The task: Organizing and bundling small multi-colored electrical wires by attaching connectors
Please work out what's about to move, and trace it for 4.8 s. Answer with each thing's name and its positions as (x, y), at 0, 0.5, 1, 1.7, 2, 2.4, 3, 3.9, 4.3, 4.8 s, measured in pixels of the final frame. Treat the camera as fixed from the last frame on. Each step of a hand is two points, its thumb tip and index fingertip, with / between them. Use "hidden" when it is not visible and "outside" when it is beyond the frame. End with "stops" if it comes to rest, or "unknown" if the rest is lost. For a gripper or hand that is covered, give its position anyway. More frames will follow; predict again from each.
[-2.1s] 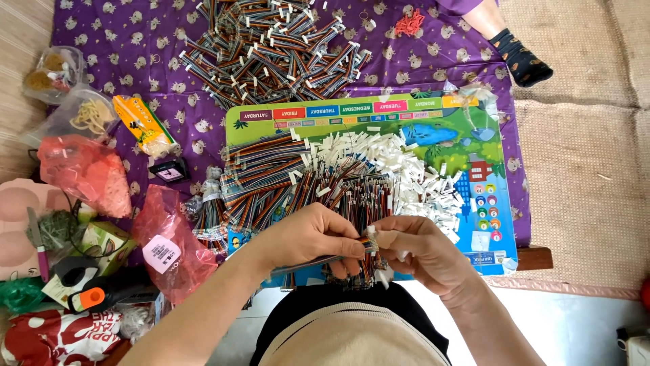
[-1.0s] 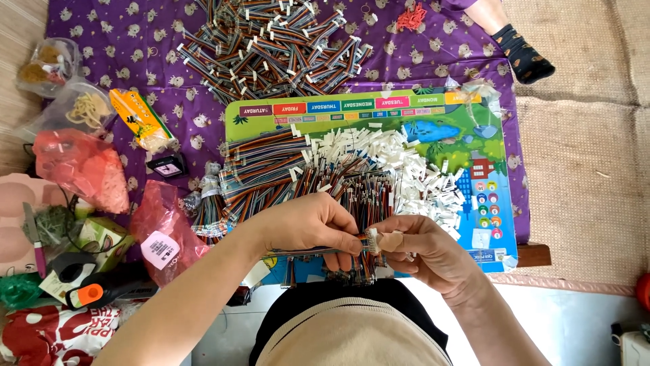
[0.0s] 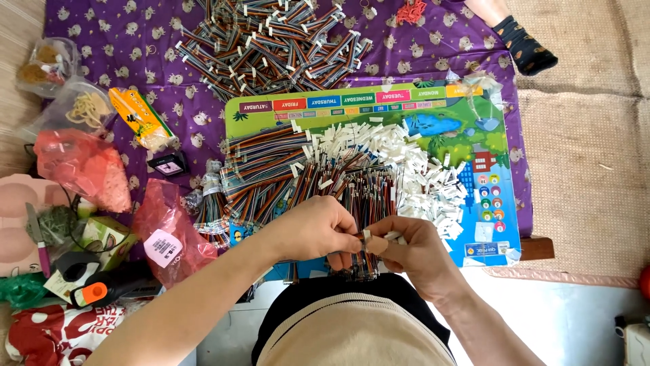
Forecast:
multi-colored ribbon wire: (310, 256) (335, 241) (349, 225) (310, 228) (315, 229) (264, 145) (264, 142) hidden hidden hidden
multi-colored ribbon wire: hidden hidden hidden hidden hidden hidden (364, 239) (366, 180) (362, 195) (356, 245)
small white plastic connector: (367, 237) (362, 236) (366, 223) (370, 222) (374, 225) (309, 137) hidden hidden hidden hidden
left hand: (361, 248)/(353, 259) (356, 243)/(347, 261) (356, 237)/(342, 248) (357, 229)/(354, 226) (364, 233)/(360, 233) (316, 163)/(315, 157) (368, 269)/(364, 247) (392, 206)/(399, 206) (355, 158)/(368, 167) (389, 220)/(392, 222)
right hand: (366, 243)/(366, 240) (361, 240)/(362, 243) (367, 228)/(365, 227) (376, 227)/(366, 219) (377, 232)/(367, 223) (363, 243)/(369, 252) (381, 253)/(377, 258) (383, 234)/(398, 252) (384, 243)/(370, 253) (401, 192)/(382, 205)

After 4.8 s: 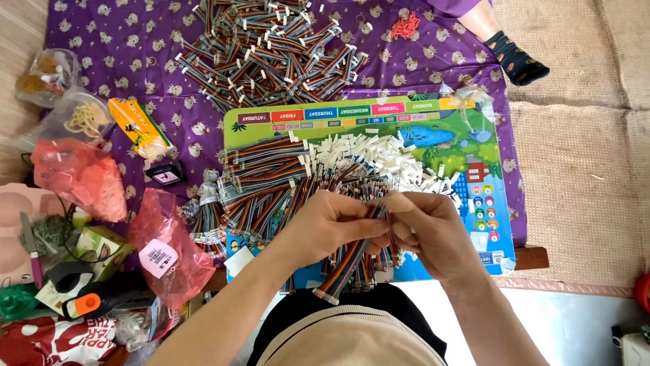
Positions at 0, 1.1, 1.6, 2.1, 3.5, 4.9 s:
multi-colored ribbon wire: (351, 254) (339, 261) (336, 255) (336, 259) (321, 268) (313, 272)
small white plastic connector: hidden hidden hidden hidden (380, 240) (366, 250)
left hand: (383, 229)/(387, 232) (372, 237)/(374, 243) (371, 226)/(376, 231) (371, 234)/(377, 235) (360, 254)/(366, 259) (361, 270)/(362, 276)
right hand: (395, 202)/(377, 215) (380, 202)/(374, 229) (383, 204)/(377, 232) (389, 216)/(381, 237) (385, 229)/(373, 217) (373, 255)/(359, 247)

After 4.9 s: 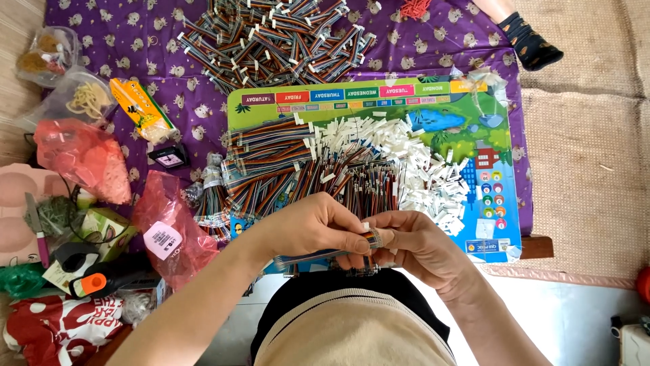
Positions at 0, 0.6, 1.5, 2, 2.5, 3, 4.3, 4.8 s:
multi-colored ribbon wire: (320, 254) (311, 250) (309, 243) (310, 252) (312, 250) (346, 224) hidden hidden
multi-colored ribbon wire: hidden hidden hidden hidden hidden hidden (357, 174) (390, 167)
small white plastic connector: (373, 234) (377, 238) (374, 233) (365, 239) (362, 239) (364, 221) hidden hidden
left hand: (369, 252)/(370, 258) (361, 250)/(363, 257) (360, 243)/(364, 247) (359, 252)/(348, 259) (355, 250)/(339, 264) (355, 222)/(348, 242) (332, 185)/(332, 190) (354, 211)/(368, 198)
right hand: (380, 239)/(366, 230) (391, 239)/(375, 228) (382, 238)/(372, 229) (363, 243)/(362, 241) (360, 242)/(362, 246) (363, 228)/(360, 226) (360, 209)/(362, 241) (384, 209)/(388, 231)

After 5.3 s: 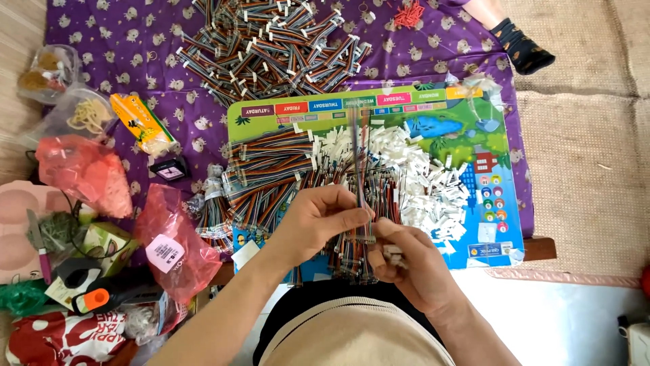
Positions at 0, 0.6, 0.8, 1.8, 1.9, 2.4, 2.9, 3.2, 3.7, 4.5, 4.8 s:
multi-colored ribbon wire: (362, 173) (356, 178) (358, 177) (367, 188) (362, 195) (358, 217) (363, 259) (360, 262) (354, 266) (341, 241) (341, 241)
left hand: (368, 215)/(364, 220) (381, 218)/(389, 213) (379, 211)/(391, 213) (389, 220)/(395, 220) (379, 205)/(386, 211) (359, 166)/(372, 168) (393, 218)/(394, 231) (393, 229)/(391, 239) (389, 232)/(391, 237) (375, 217)/(381, 222) (375, 218)/(380, 221)
right hand: (381, 221)/(381, 247) (374, 226)/(375, 249) (376, 224)/(368, 238) (378, 238)/(388, 260) (375, 245)/(386, 267) (365, 262)/(364, 280) (378, 200)/(371, 200) (384, 199)/(369, 203) (382, 205)/(366, 207) (390, 198)/(376, 207) (391, 204)/(397, 241)

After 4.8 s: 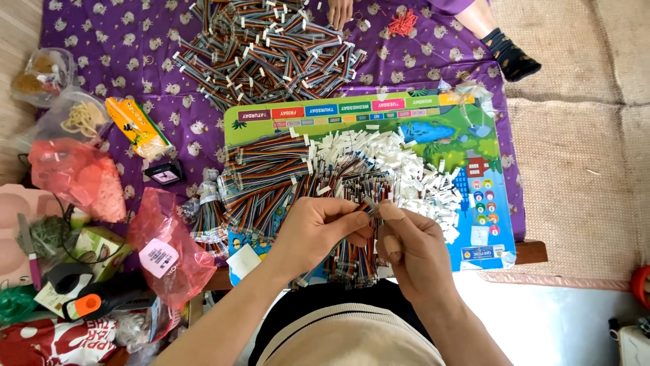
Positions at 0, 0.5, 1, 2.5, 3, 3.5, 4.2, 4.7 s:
multi-colored ribbon wire: (335, 242) (336, 248) (330, 246) (320, 252) (317, 252) (319, 252) (320, 254) (338, 258)
small white plastic connector: hidden hidden (383, 226) (381, 235) (379, 236) (378, 241) (375, 240) (376, 245)
left hand: (369, 219)/(374, 222) (370, 228)/(374, 240) (361, 229)/(366, 232) (372, 244)/(369, 252) (370, 243)/(366, 252) (369, 252)/(364, 258) (369, 251)/(364, 261) (366, 252)/(350, 269)
right hand: (385, 206)/(390, 242) (377, 210)/(373, 226) (389, 226)/(371, 206) (389, 240)/(376, 227) (387, 241)/(376, 228) (385, 246)/(379, 237) (374, 246)/(374, 248) (375, 249)/(375, 251)

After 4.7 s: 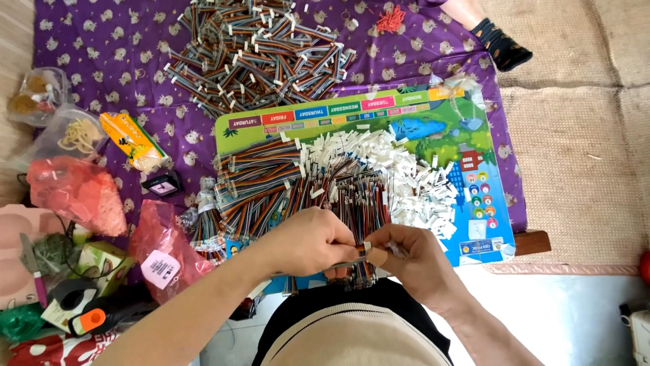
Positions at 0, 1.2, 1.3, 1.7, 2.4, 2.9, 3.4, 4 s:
multi-colored ribbon wire: (330, 261) (314, 230) (313, 231) (311, 232) (313, 231) (264, 160) hidden hidden
small white plastic connector: (368, 247) (374, 225) (372, 226) (369, 225) (372, 224) hidden hidden hidden
left hand: (358, 254)/(342, 273) (359, 237)/(353, 228) (348, 240)/(355, 231) (353, 234)/(354, 226) (358, 235)/(356, 232) (312, 185)/(311, 182) (348, 275)/(360, 242) (343, 254)/(336, 243)
right hand: (367, 250)/(368, 253) (373, 231)/(372, 228) (372, 230)/(369, 227) (370, 229)/(368, 227) (373, 231)/(368, 228) (382, 219)/(377, 220) (359, 262)/(359, 270) (350, 263)/(357, 280)

